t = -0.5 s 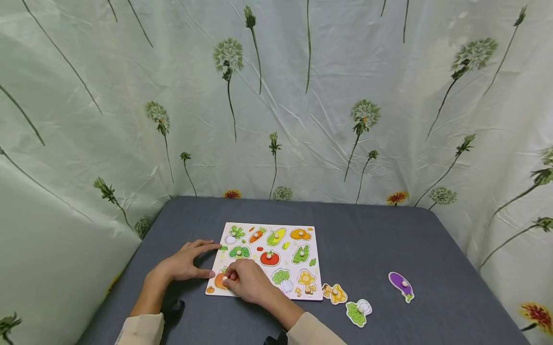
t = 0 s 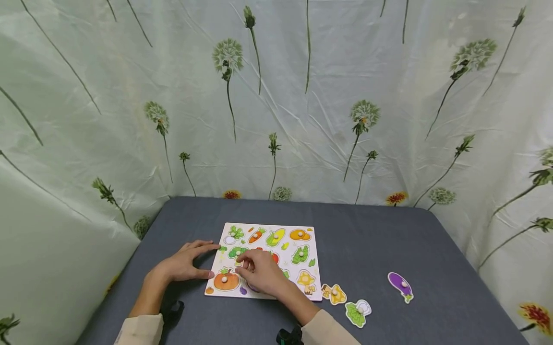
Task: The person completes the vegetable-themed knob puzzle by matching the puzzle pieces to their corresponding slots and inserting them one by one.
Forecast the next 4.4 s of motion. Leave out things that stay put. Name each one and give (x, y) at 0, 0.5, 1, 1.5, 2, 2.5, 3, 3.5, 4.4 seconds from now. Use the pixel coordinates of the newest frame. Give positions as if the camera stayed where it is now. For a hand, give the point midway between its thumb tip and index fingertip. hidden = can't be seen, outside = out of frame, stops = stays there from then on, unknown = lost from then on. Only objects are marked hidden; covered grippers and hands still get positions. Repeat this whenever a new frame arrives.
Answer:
right hand: (233, 270) (264, 259) (299, 257) (331, 259) (363, 265) (386, 274) (392, 283) (400, 286) (394, 285)

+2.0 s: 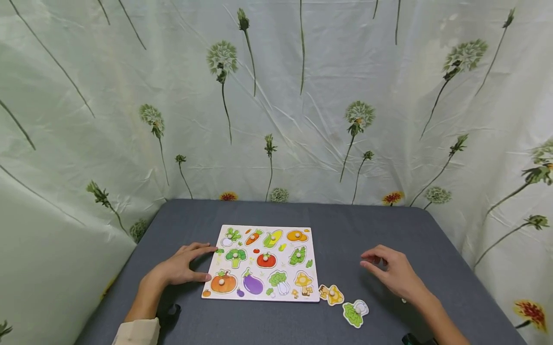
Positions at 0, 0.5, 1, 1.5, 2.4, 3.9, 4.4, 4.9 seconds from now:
purple eggplant puzzle piece: (397, 285) (397, 285) (397, 286) (396, 284) (390, 279) (325, 259) (309, 260) (293, 261)
right hand: (360, 265) (383, 274) (389, 283) (397, 285) (391, 285) (325, 265) (307, 266) (291, 268)

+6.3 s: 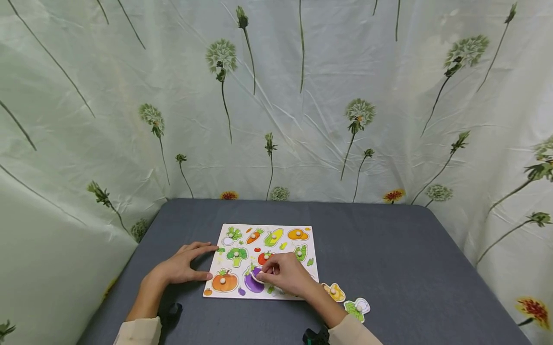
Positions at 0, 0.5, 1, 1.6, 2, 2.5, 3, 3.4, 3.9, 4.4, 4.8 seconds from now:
right hand: (256, 279) (249, 285) (248, 289) (247, 288) (247, 287) (246, 286) (259, 282) (285, 275) (319, 270) (335, 280) (344, 290)

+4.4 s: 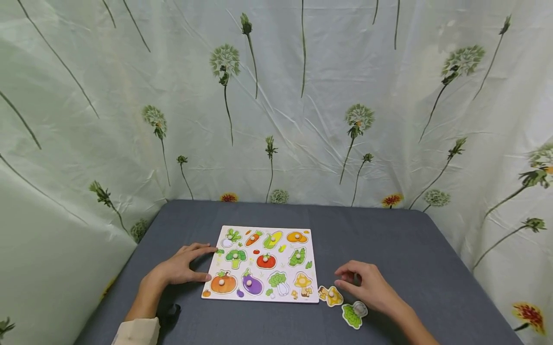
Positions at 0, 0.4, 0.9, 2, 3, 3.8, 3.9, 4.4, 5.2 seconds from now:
green and white cabbage puzzle piece: (354, 314) (354, 314) (354, 314) (355, 315) (343, 299) (329, 282) (327, 280) (314, 275) (295, 273)
right hand: (334, 282) (343, 292) (347, 305) (354, 315) (344, 304) (330, 288) (328, 287) (314, 283) (294, 279)

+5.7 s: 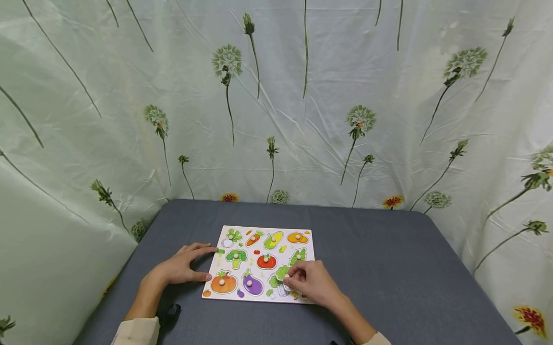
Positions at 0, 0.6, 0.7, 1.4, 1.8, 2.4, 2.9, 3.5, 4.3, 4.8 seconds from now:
right hand: (283, 283) (278, 288) (278, 288) (276, 289) (276, 289) (288, 284) (313, 279) (330, 282) (327, 298) (329, 300)

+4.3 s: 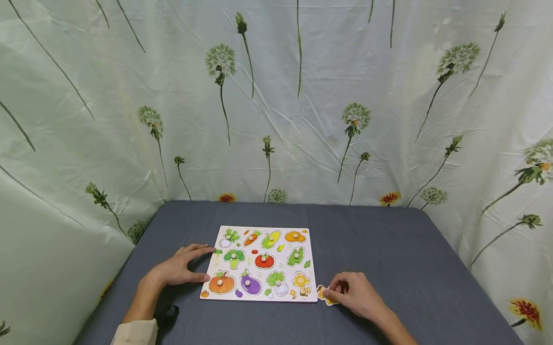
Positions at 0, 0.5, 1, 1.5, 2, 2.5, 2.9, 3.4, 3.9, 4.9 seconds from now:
yellow mushroom puzzle piece: (328, 294) (328, 294) (329, 291) (331, 289) (331, 281) (328, 272) (322, 272) (314, 273) (307, 279) (302, 283)
right hand: (325, 296) (326, 298) (329, 295) (330, 292) (331, 285) (327, 277) (320, 276) (312, 278) (306, 282) (300, 288)

